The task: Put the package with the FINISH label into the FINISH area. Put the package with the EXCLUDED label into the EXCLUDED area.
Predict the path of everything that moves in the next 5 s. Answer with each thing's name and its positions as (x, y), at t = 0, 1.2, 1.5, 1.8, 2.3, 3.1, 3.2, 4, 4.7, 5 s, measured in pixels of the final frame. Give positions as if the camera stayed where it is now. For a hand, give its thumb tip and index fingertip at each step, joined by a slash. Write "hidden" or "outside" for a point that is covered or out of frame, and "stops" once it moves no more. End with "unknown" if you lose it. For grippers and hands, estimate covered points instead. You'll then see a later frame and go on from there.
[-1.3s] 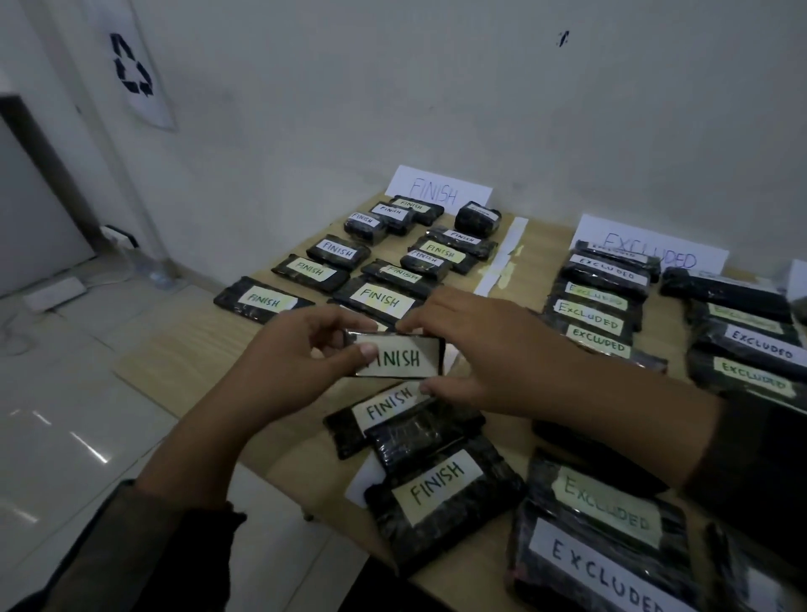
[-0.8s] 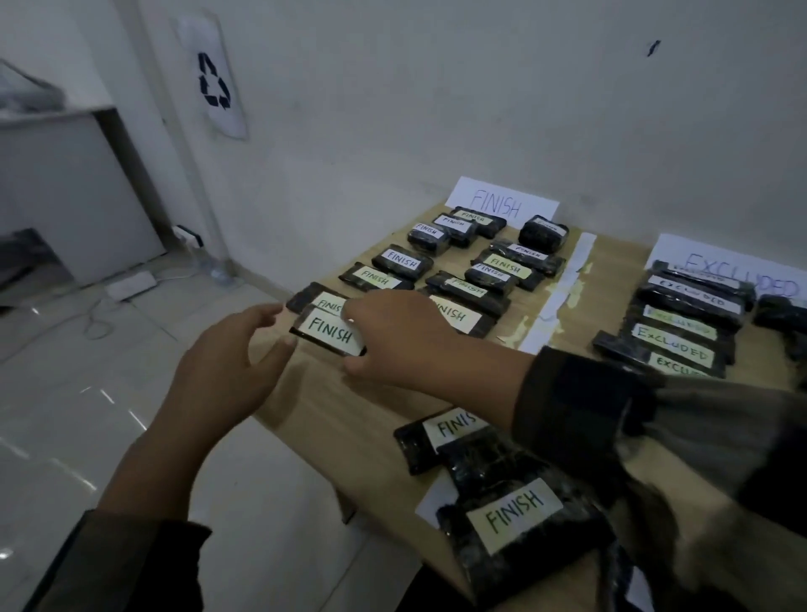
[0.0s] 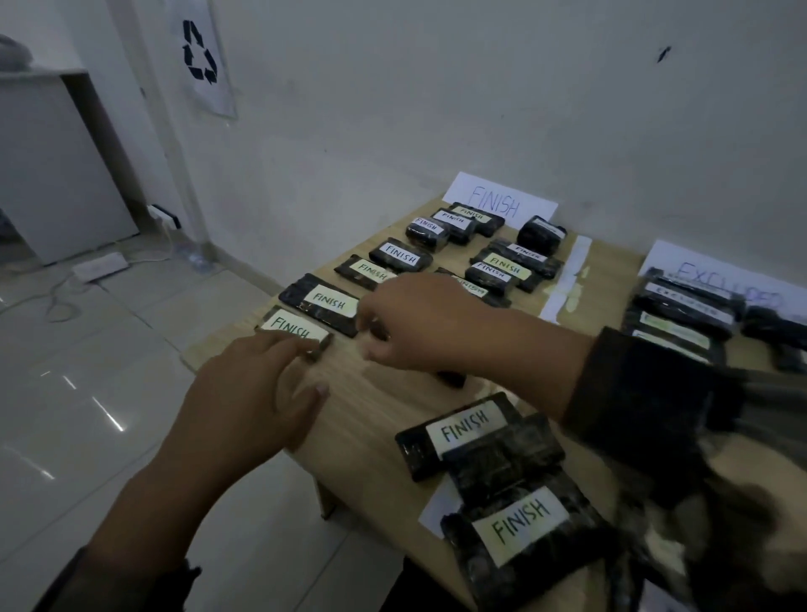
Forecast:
medium black package with FINISH label: (460, 430) (468, 368) (402, 365) (388, 367) stops
small black package with EXCLUDED label: (503, 456) (503, 456) (503, 456) (503, 456) (505, 467) (528, 405) (515, 386) (562, 379) (630, 439) (597, 440)
large black package with FINISH label: (526, 534) (526, 534) (526, 534) (526, 534) (526, 534) (526, 534) (526, 534) (526, 534) (526, 543) (504, 537)
left hand: (330, 383)/(319, 352) (430, 359)/(425, 309) (372, 398)/(357, 346) (361, 421)/(356, 373) (439, 448)/(438, 399) (517, 415)/(518, 336) (510, 405)/(487, 321) (550, 434)/(517, 343) (619, 567)/(578, 402) (588, 562)/(548, 390)
right hand: (357, 338)/(356, 321) (479, 408)/(472, 319) (403, 393)/(411, 336) (385, 392)/(404, 349) (512, 434)/(484, 401) (574, 389)/(550, 373) (550, 394)/(537, 352) (572, 436)/(567, 360) (646, 497)/(640, 430) (606, 490)/(607, 437)

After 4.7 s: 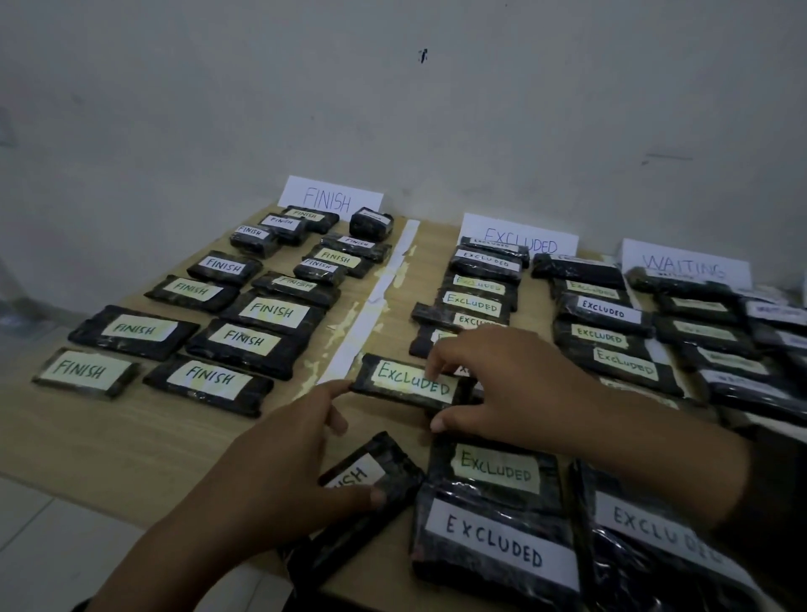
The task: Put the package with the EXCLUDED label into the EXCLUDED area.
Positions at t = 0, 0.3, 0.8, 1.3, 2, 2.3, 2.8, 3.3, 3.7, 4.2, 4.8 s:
small black package with EXCLUDED label: (412, 382) (392, 391) (377, 391) (458, 384) (521, 385) (520, 335) (383, 337) (375, 386) (371, 407) hidden hidden
large black package with FINISH label: (351, 502) (334, 505) (305, 490) (301, 494) (294, 500) (294, 500) (294, 500) (294, 500) (294, 500) (300, 493) (246, 457)
left hand: (397, 491)/(366, 363) (377, 496)/(342, 360) (353, 462)/(332, 360) (441, 531)/(445, 445) (421, 454)/(420, 406) (420, 418)/(427, 375) (378, 403)/(383, 372) (344, 411)/(345, 403) (341, 419)/(339, 410) (290, 407)/(290, 391) (219, 463)/(216, 416)
right hand: (421, 425)/(419, 372) (396, 431)/(398, 386) (378, 422)/(384, 380) (464, 418)/(463, 372) (541, 426)/(536, 382) (534, 362)/(534, 327) (393, 355)/(393, 320) (362, 405)/(381, 365) (378, 433)/(374, 383) (340, 472)/(293, 405) (270, 484)/(227, 402)

